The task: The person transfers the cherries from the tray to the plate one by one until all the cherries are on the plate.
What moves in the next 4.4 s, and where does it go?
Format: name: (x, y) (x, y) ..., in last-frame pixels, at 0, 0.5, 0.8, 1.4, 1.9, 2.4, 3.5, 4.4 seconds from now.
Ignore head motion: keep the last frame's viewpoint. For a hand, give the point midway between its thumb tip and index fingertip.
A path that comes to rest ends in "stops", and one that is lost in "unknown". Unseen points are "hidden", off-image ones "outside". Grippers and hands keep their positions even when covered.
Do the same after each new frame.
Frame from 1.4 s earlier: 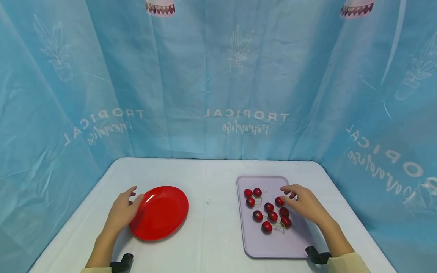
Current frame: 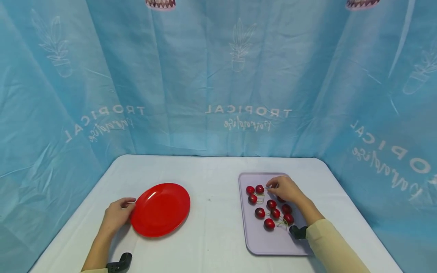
dark red cherry: (259, 190) (259, 190) (259, 189) (260, 187) (255, 183) (248, 183) (230, 186) (210, 192)
right hand: (267, 190) (267, 192) (268, 191) (269, 189) (265, 185) (258, 184) (240, 187) (220, 192)

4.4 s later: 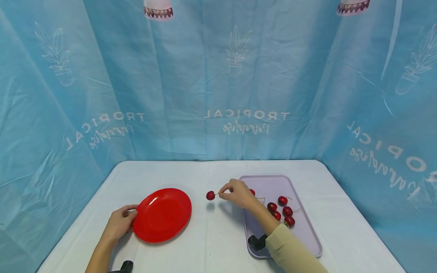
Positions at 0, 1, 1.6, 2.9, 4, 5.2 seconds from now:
dark red cherry: (210, 196) (193, 199) (182, 203) (161, 217) stops
right hand: (220, 195) (202, 198) (191, 202) (170, 214) (180, 206) (207, 198)

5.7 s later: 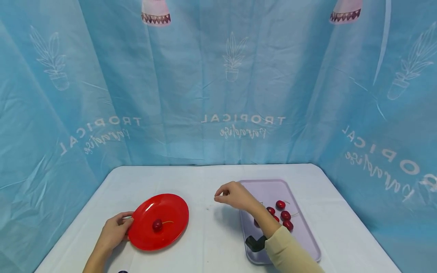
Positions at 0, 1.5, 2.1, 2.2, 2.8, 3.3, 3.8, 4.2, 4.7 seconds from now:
pair of red cherries: (249, 202) (249, 202) (249, 202) (249, 202) (251, 201) (245, 196) (237, 196) (229, 195) (216, 198)
right hand: (215, 199) (251, 194) (261, 202) (262, 202) (263, 202) (257, 198) (249, 197) (241, 196) (229, 198)

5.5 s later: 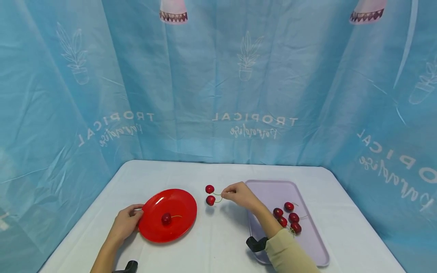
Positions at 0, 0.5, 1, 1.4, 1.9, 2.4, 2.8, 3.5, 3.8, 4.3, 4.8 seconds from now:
pair of red cherries: (210, 195) (198, 196) (187, 197) (180, 200) (173, 203) (167, 203) (165, 207) stops
right hand: (223, 196) (210, 197) (198, 198) (191, 200) (184, 203) (178, 204) (175, 207) (179, 204) (185, 205) (196, 198) (202, 197)

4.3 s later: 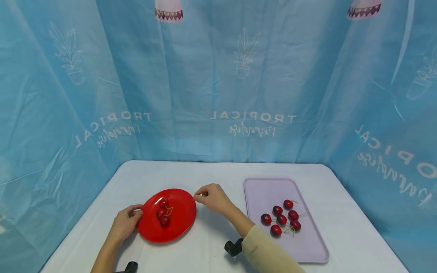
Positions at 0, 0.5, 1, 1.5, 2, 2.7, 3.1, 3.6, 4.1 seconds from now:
right hand: (195, 198) (201, 196) (210, 193) (215, 195) (223, 195) (238, 197) (246, 195) (258, 191) (266, 189)

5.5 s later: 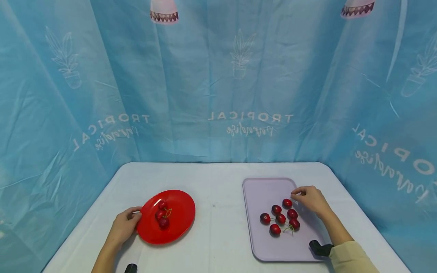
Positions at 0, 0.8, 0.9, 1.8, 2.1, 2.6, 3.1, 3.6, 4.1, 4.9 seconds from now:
red cherry: (287, 203) (287, 203) (287, 203) (284, 199) (283, 193) (274, 190) (269, 189) (260, 188) (251, 190) (234, 193)
right hand: (293, 197) (294, 201) (293, 201) (295, 198) (294, 193) (285, 189) (279, 187) (271, 187) (262, 188) (245, 190)

